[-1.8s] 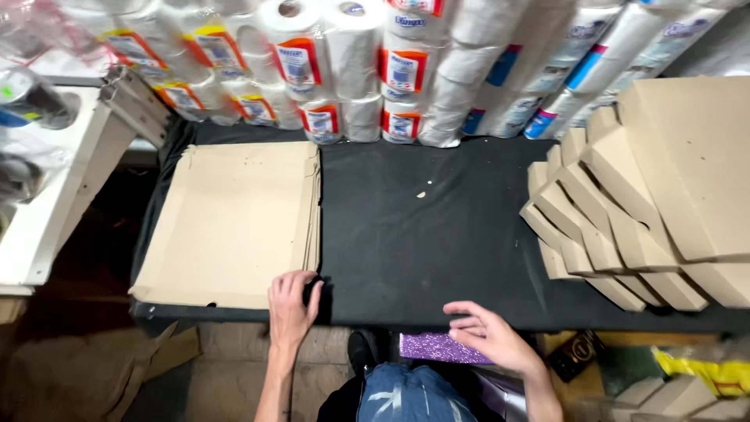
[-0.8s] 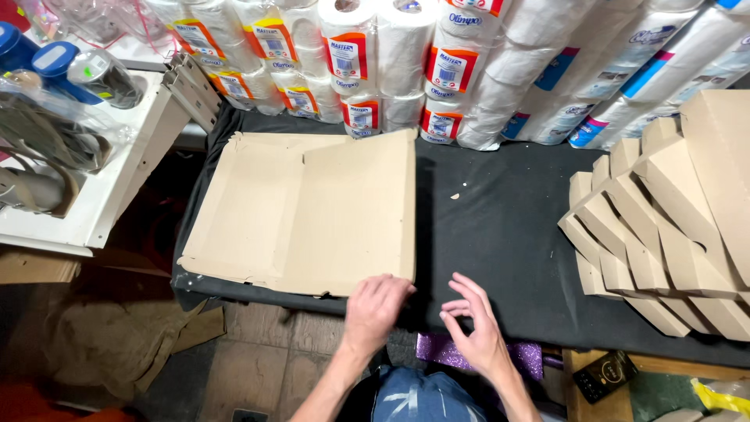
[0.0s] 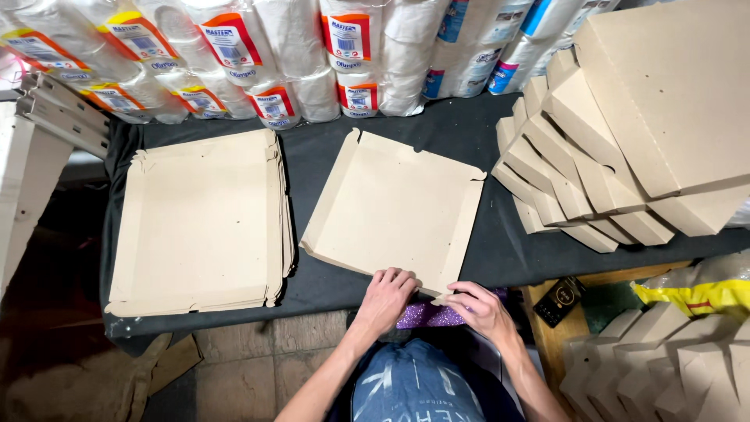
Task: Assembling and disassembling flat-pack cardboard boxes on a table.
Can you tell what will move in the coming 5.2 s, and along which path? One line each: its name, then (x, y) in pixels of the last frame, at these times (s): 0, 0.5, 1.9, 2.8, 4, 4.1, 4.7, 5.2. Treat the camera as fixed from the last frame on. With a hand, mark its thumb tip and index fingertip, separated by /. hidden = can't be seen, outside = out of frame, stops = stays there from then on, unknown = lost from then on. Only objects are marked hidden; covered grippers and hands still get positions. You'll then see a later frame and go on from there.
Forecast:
brown cardboard box blank: (396, 215) (396, 210) (405, 207) (404, 201) (390, 208) (390, 205) (390, 200) (393, 211)
left hand: (414, 290)/(413, 290) (423, 285)/(415, 292) (412, 300)/(406, 290) (427, 279)/(423, 283) (412, 286)/(406, 288) (414, 282)/(406, 285) (417, 279)/(413, 278) (390, 305)/(411, 285)
right hand: (449, 300)/(448, 301) (438, 295)/(441, 295) (442, 309)/(444, 305) (439, 289)/(444, 291) (434, 297)/(437, 295) (433, 296)/(435, 295) (419, 283)/(422, 284) (424, 283)/(413, 276)

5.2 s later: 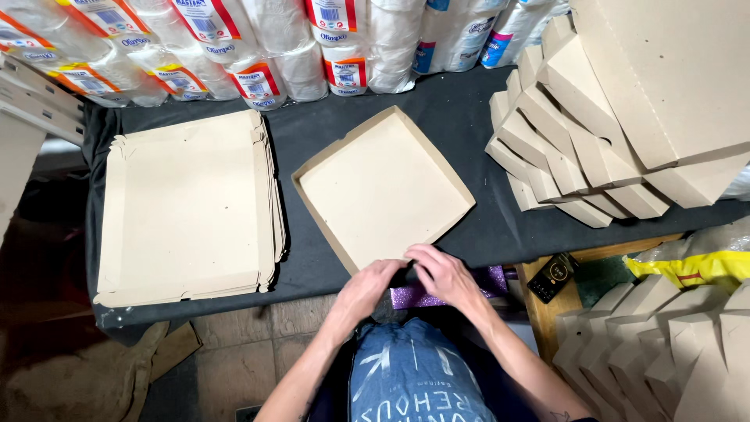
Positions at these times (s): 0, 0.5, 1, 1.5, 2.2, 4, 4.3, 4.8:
brown cardboard box blank: (382, 193) (381, 192) (383, 188) (397, 207) (586, 158) (723, 34) stops
left hand: (382, 288)/(403, 268) (393, 272)/(385, 274) (400, 273)/(397, 271) (375, 287)/(378, 283) (392, 278)/(387, 224) (276, 291)/(254, 263) (252, 284)/(251, 274) (245, 284)/(248, 279)
right hand: (416, 265)/(405, 259) (412, 287)/(413, 283) (408, 278)/(414, 265) (429, 283)/(433, 259) (668, 270)/(662, 264) (564, 188)/(573, 197) (424, 281)/(421, 286) (398, 305)/(392, 300)

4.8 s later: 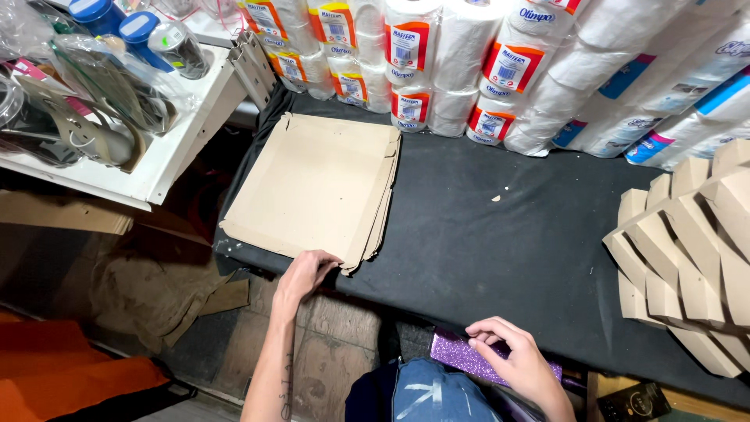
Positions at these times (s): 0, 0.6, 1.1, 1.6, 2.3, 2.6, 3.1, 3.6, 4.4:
tall stack of folded cardboard boxes: (724, 223) (724, 223) (724, 223) (724, 223) (724, 223) (724, 223) (724, 223) (724, 223) outside
brown cardboard box blank: (314, 188) (312, 185) (311, 184) (318, 181) (387, 156) stops
left hand: (337, 265)/(340, 262) (337, 269)/(336, 266) (338, 264)/(337, 257) (364, 263)/(356, 236) (353, 250)/(363, 237) (362, 247)/(373, 231) (380, 244)/(388, 236) (443, 251)/(444, 236) outside
right hand: (472, 343)/(467, 336) (468, 345)/(462, 335) (466, 347)/(459, 334) (463, 350)/(456, 335) (467, 348)/(458, 330) (474, 356)/(470, 334) (477, 376)/(480, 355) (567, 388)/(566, 375) outside

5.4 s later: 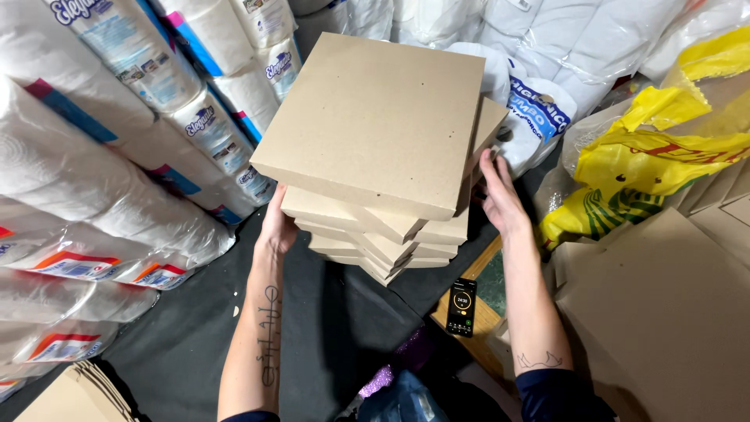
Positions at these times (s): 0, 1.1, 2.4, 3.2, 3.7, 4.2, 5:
brown cardboard box blank: (377, 117) (364, 111) outside outside outside stops
tall stack of folded cardboard boxes: (377, 143) (369, 145) outside (745, 292) (725, 303) stops
short stack of folded cardboard boxes: (381, 252) (381, 252) (381, 252) (381, 252) (381, 252) (381, 252) (378, 207)
left hand: (283, 171)/(299, 176) (280, 180)/(295, 184) (656, 294)/(596, 254) (665, 281)/(621, 258) (538, 287)/(536, 277) (309, 340)/(318, 336) (293, 215)/(297, 221)
right hand: (486, 146)/(501, 159) (500, 150)/(522, 152) outside outside outside (507, 421)/outside (441, 221)/(458, 230)

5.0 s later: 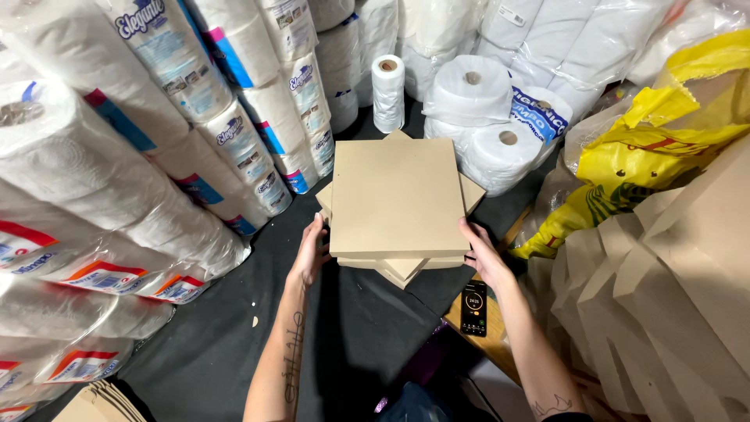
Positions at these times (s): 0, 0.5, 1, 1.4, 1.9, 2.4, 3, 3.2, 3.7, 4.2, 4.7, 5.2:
short stack of folded cardboard boxes: (396, 205) (399, 204) (403, 206) (396, 202) (388, 208) (363, 157) outside outside outside hidden hidden hidden
brown cardboard box blank: (94, 407) (94, 407) (94, 407) (94, 407) (94, 407) (94, 407) (94, 407) (94, 407) (94, 407) (94, 407) (94, 407) outside
left hand: (319, 213)/(318, 222) (341, 195)/(329, 211) (345, 186)/(334, 204) (340, 185)/(338, 197) (321, 184)/(320, 195) (218, 122)/(273, 131) outside outside outside (431, 370)/(426, 352) outside outside
right hand: (462, 213)/(473, 224) (465, 191)/(469, 210) (468, 195)/(481, 202) (461, 190)/(480, 200) (475, 190)/(501, 189) (551, 140)/(589, 116) unknown

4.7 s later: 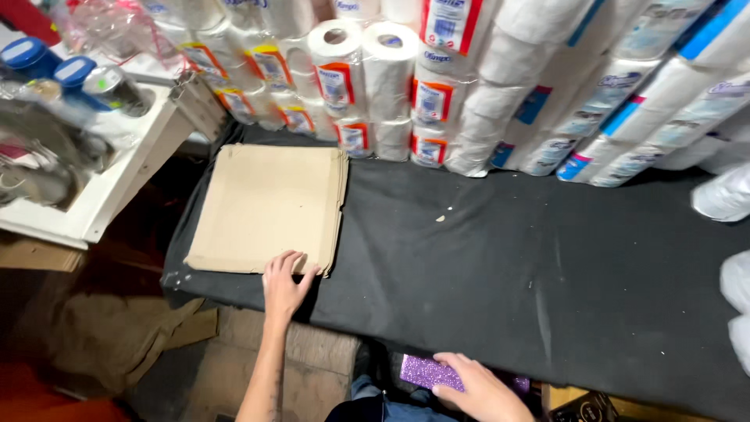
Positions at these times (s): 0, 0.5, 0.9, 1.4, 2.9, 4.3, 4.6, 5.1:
brown cardboard box blank: (267, 209) (265, 210) (256, 209) (246, 214) (421, 245) (444, 238) (430, 248) (425, 239)
left hand: (317, 270)/(303, 259) (312, 272)/(310, 266) (314, 271)/(312, 262) (299, 279)/(286, 277) (418, 314)/(427, 312) (377, 295)/(380, 287) (404, 349)/(416, 336) (430, 319)/(426, 317)
right hand: (434, 388)/(435, 359) (415, 372)/(416, 348) (385, 361)/(386, 339) (380, 360)/(383, 339) (482, 314)/(484, 302) (492, 316)/(484, 306) (420, 343)/(425, 330) (436, 348)/(439, 346)

